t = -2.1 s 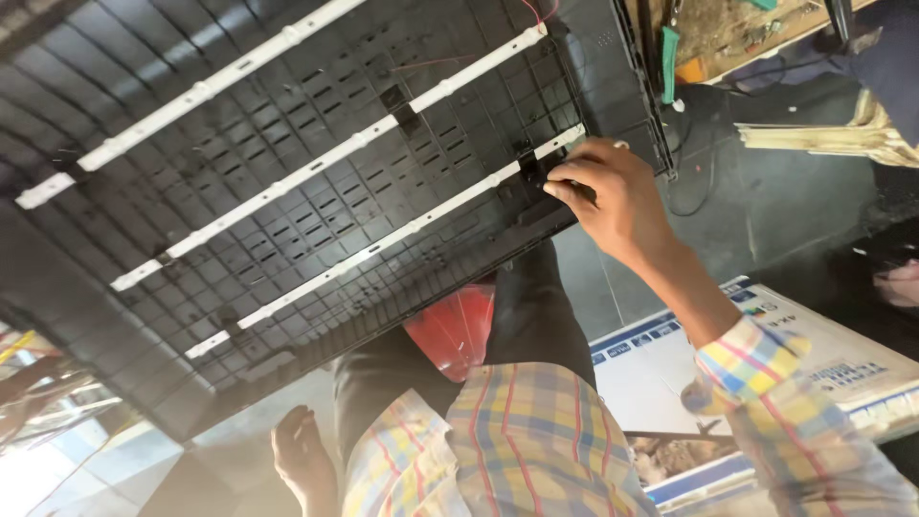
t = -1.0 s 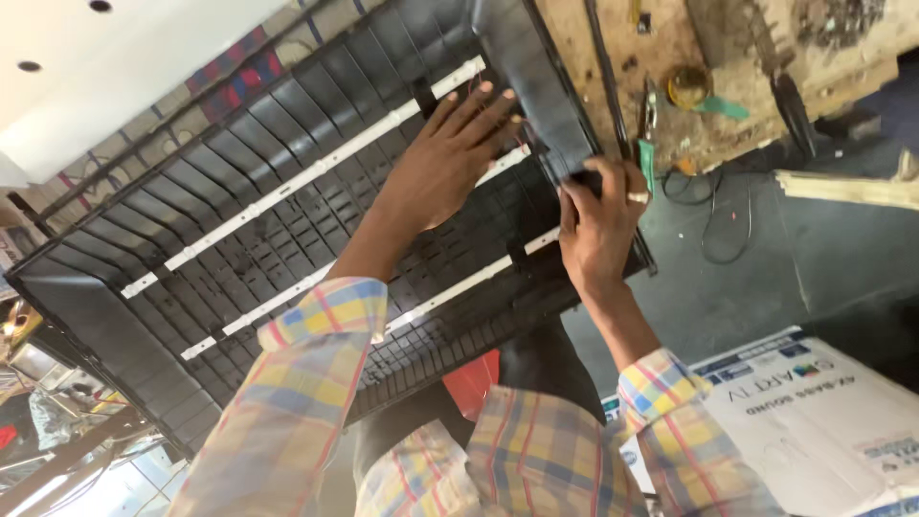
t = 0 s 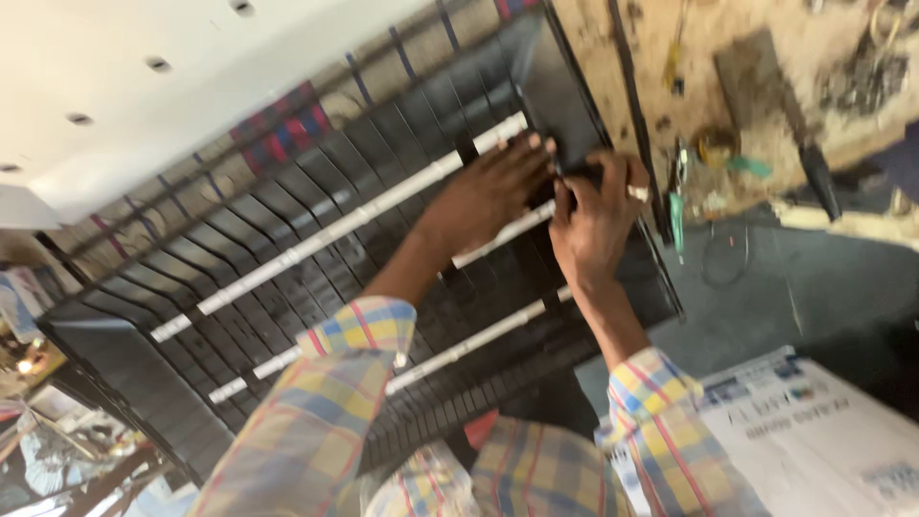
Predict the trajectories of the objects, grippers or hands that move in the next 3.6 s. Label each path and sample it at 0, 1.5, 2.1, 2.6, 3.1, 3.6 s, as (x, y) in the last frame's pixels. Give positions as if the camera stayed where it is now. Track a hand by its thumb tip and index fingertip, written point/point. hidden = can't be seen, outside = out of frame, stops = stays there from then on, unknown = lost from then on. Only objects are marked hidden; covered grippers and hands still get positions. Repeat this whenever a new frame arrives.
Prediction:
white perforated reflector sheet: (151, 72) (158, 112) (170, 211) (360, 333) (373, 344) (397, 324)
left hand: (532, 215)/(549, 165) outside outside outside (164, 453)/(149, 449) (183, 439)/(164, 435)

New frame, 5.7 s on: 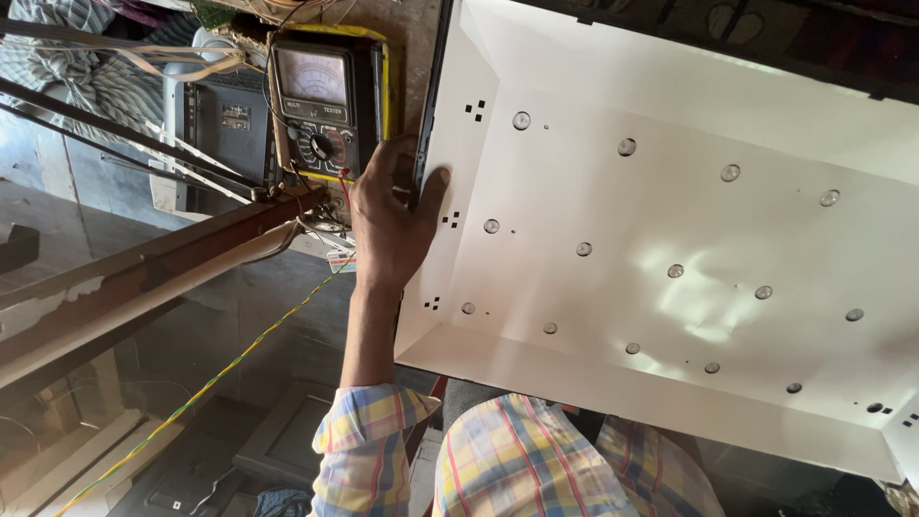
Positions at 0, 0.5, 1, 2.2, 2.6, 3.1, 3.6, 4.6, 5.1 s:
white perforated reflector sheet: (704, 270) (707, 272) (707, 262) (622, 243) stops
left hand: (443, 174)/(422, 148) (443, 172)/(416, 136) (502, 104)/(410, 21) (538, 80)/outside (540, 85)/outside (520, 91)/(427, 11) (472, 113)/(403, 55) (521, 98)/(421, 50) (510, 88)/(413, 58)

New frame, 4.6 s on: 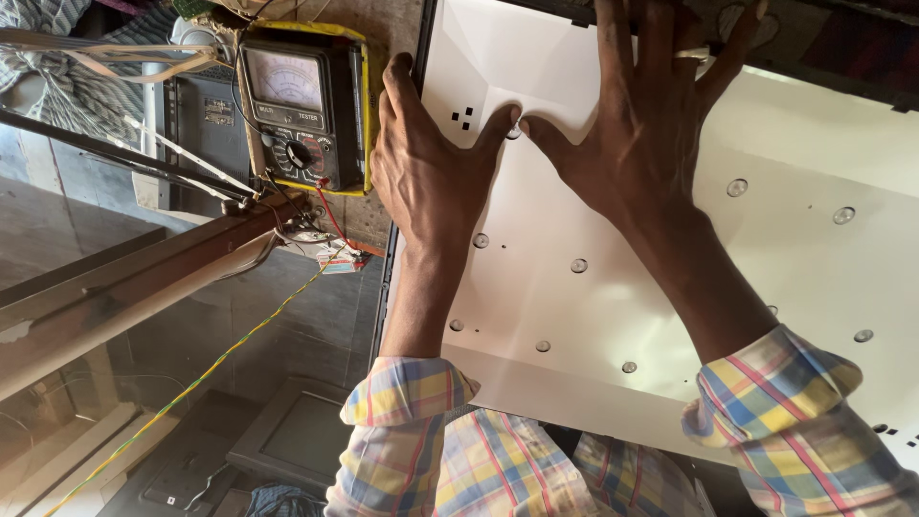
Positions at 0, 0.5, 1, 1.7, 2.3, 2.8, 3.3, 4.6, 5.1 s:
left hand: (514, 110)/(398, 55) (501, 99)/(389, 65) (465, 234)/(357, 161) (462, 227)/(353, 160) (463, 222)/(364, 158) (463, 222)/(371, 163) (467, 222)/(376, 166) (436, 306)/(354, 233) (438, 324)/(349, 279)
right hand: (530, 124)/outside (555, 123)/(610, 23) unknown

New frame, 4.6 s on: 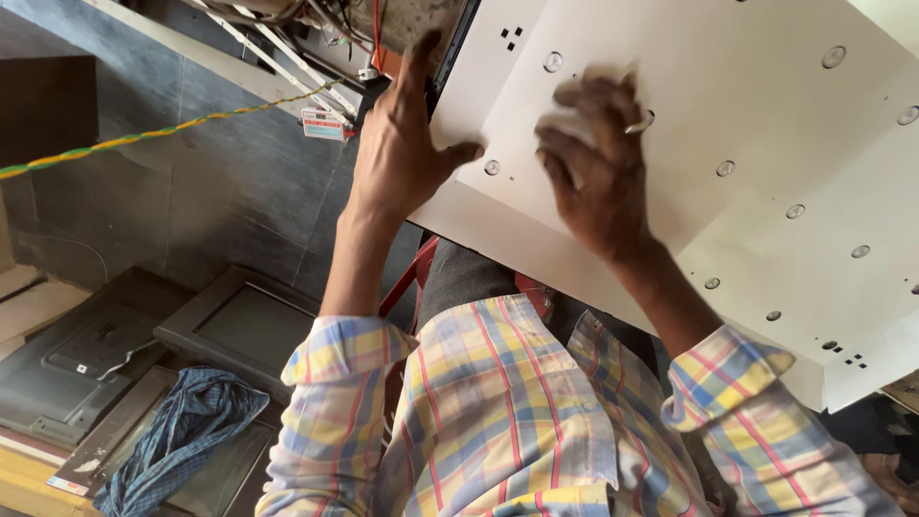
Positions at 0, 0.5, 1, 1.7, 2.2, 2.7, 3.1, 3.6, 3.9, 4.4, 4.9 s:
left hand: (484, 150)/(430, 28) (475, 179)/(404, 93) (476, 179)/(404, 94) (468, 162)/(423, 102) (475, 156)/(426, 91) (498, 120)/(415, 37) (542, 67)/outside (548, 68)/outside (548, 73)/outside (548, 65)/outside outside
right hand: (542, 150)/(543, 135) (493, 181)/(493, 181) (498, 183)/(498, 184) (491, 186)/(492, 178) (530, 155)/(533, 145) (565, 117)/(566, 105) (560, 118)/(558, 100) (560, 119)/(554, 97) (559, 120)/(553, 94) (562, 125)/(558, 96) (622, 21)/outside

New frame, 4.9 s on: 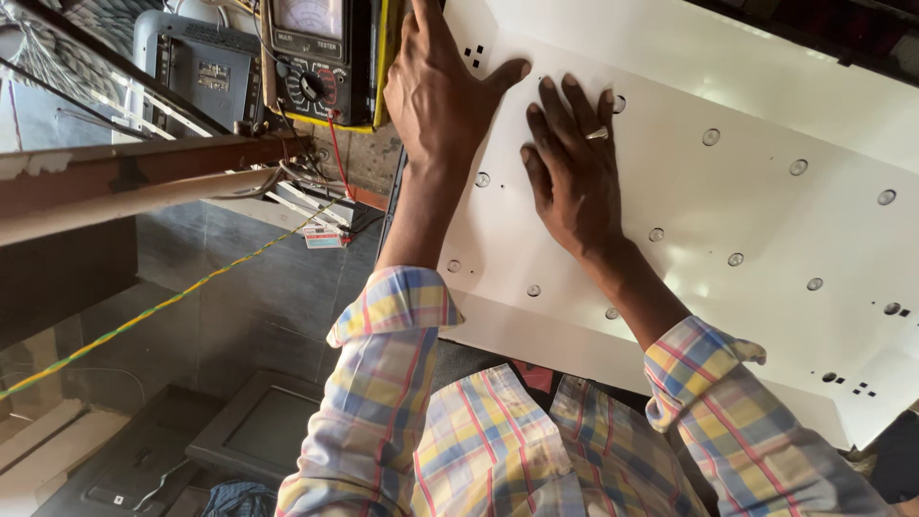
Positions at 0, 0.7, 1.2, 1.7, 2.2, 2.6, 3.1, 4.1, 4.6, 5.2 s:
left hand: (525, 64)/outside (528, 39)/outside (638, 85)/(606, 78) (648, 81)/(615, 87) (652, 78)/(608, 89) (646, 73)/(607, 85) (636, 69)/(602, 86) (622, 75)/(595, 91) (616, 78)/(593, 92) (583, 168)/(576, 159)
right hand: (529, 146)/(533, 108) (556, 144)/(564, 100) (633, 158)/(644, 122) (639, 154)/(648, 117) (645, 127)/(658, 97) (647, 95)/(654, 89) (647, 75)/(658, 72) (650, 67)/(659, 76) (649, 62)/(649, 64) (642, 85)/(648, 89)

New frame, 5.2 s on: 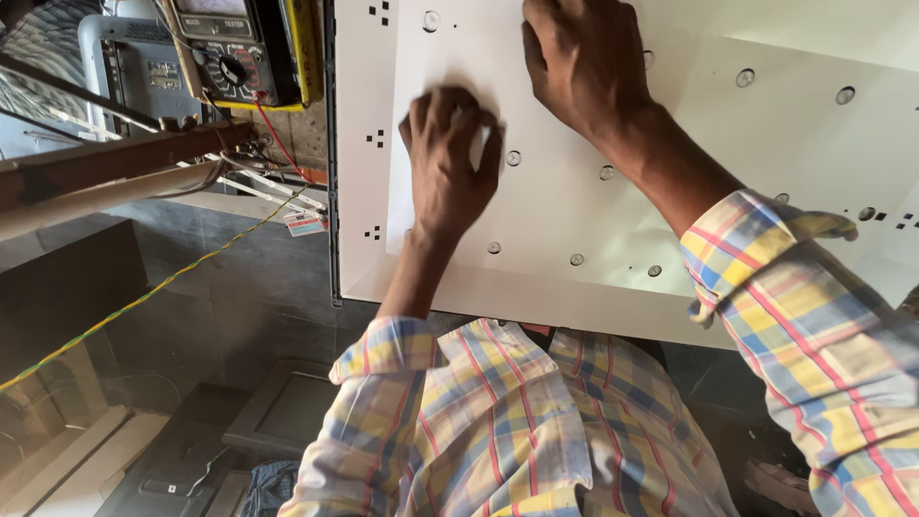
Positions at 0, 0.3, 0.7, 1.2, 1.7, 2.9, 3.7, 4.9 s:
left hand: (500, 124)/(490, 116) (502, 148)/(487, 142) (496, 165)/(487, 142) (464, 300)/(482, 256) (464, 293)/(483, 254) (567, 326)/(576, 252) (614, 248)/(628, 186) (648, 243)/(668, 176)
right hand: (540, 23)/(545, 26) (518, 112)/(528, 108) (509, 159)/(513, 148) (487, 236)/(487, 233) (488, 233)/(490, 235) (625, 213)/(635, 197) (625, 259)/(645, 228) (650, 257)/(672, 228)

